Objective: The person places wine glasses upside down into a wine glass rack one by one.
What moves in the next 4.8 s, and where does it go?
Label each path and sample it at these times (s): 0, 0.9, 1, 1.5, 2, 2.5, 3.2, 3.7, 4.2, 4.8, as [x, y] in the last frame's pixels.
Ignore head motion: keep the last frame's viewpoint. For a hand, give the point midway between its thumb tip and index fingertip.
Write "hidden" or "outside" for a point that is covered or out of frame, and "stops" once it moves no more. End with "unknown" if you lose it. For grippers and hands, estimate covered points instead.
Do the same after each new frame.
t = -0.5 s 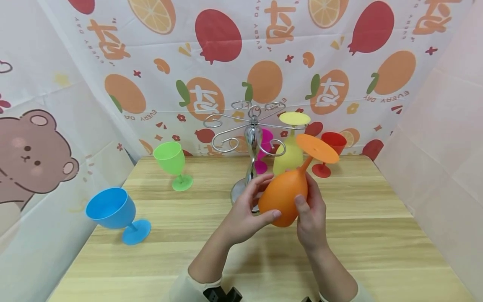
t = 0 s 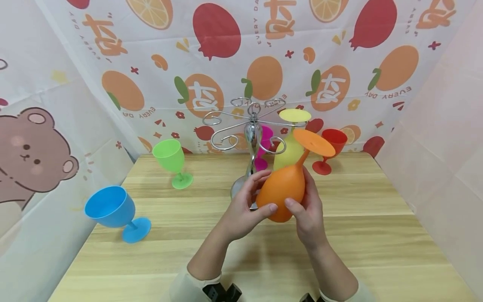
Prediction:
orange plastic wine glass: [285, 187] [282, 165] [280, 164] [275, 164] [268, 165] [268, 166] [270, 167] stops
left hand: [262, 188] [257, 171] [257, 170] [253, 171] [247, 171] [246, 174] [249, 176] stops
right hand: [280, 181] [275, 165] [273, 165] [268, 168] [262, 172] stops

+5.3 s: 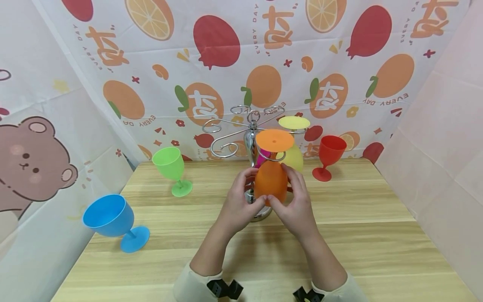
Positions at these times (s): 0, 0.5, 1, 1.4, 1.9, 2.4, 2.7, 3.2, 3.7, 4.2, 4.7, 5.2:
left hand: [251, 184] [251, 186] [251, 187] [251, 187] [250, 184] [240, 178] [233, 176] [244, 177] [243, 177] [243, 177] [248, 169] [249, 172]

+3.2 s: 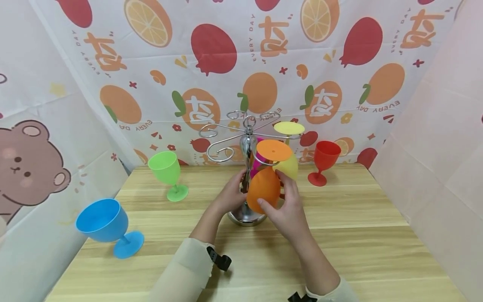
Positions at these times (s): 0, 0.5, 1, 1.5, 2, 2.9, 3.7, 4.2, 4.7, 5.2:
orange plastic wine glass: [265, 185] [266, 184] [269, 184] [269, 185] [271, 185] [277, 174] [277, 165] [276, 168] stops
right hand: [253, 185] [255, 185] [257, 185] [257, 185] [259, 185] [264, 172] [264, 162] [265, 165] [269, 169] [287, 155]

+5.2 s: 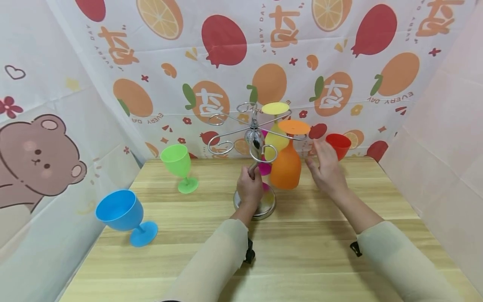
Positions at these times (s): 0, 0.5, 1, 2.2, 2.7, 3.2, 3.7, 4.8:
red plastic wine glass: [339, 148] [339, 148] [330, 152] [332, 157] [337, 182] [326, 209] [316, 199] [288, 187]
left hand: [242, 171] [242, 172] [243, 173] [243, 172] [242, 174] [244, 176] [240, 178] [265, 191]
right hand: [297, 148] [314, 134] [310, 133] [313, 143] [311, 166] [299, 179] [298, 171] [286, 172]

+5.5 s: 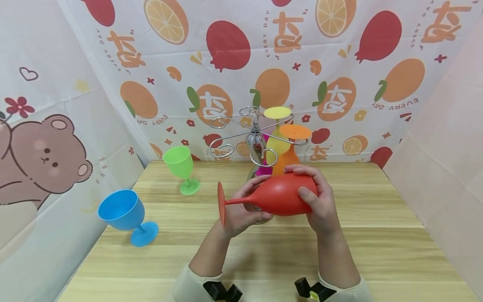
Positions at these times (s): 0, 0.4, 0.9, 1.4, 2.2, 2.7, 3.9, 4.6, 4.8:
red plastic wine glass: [277, 195] [275, 195] [274, 196] [271, 200] [268, 202] [272, 197] [277, 184] [273, 180] [271, 179]
left hand: [258, 194] [256, 193] [252, 191] [248, 188] [243, 185] [246, 185] [257, 187] [252, 183] [251, 182]
right hand: [281, 181] [279, 184] [277, 187] [270, 196] [261, 201] [264, 197] [269, 181] stops

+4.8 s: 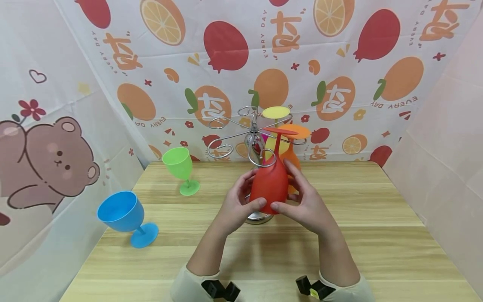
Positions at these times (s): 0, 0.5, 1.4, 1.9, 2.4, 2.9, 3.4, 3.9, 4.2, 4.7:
right hand: [265, 182] [263, 181] [261, 188] [260, 190] [259, 188] [260, 185] stops

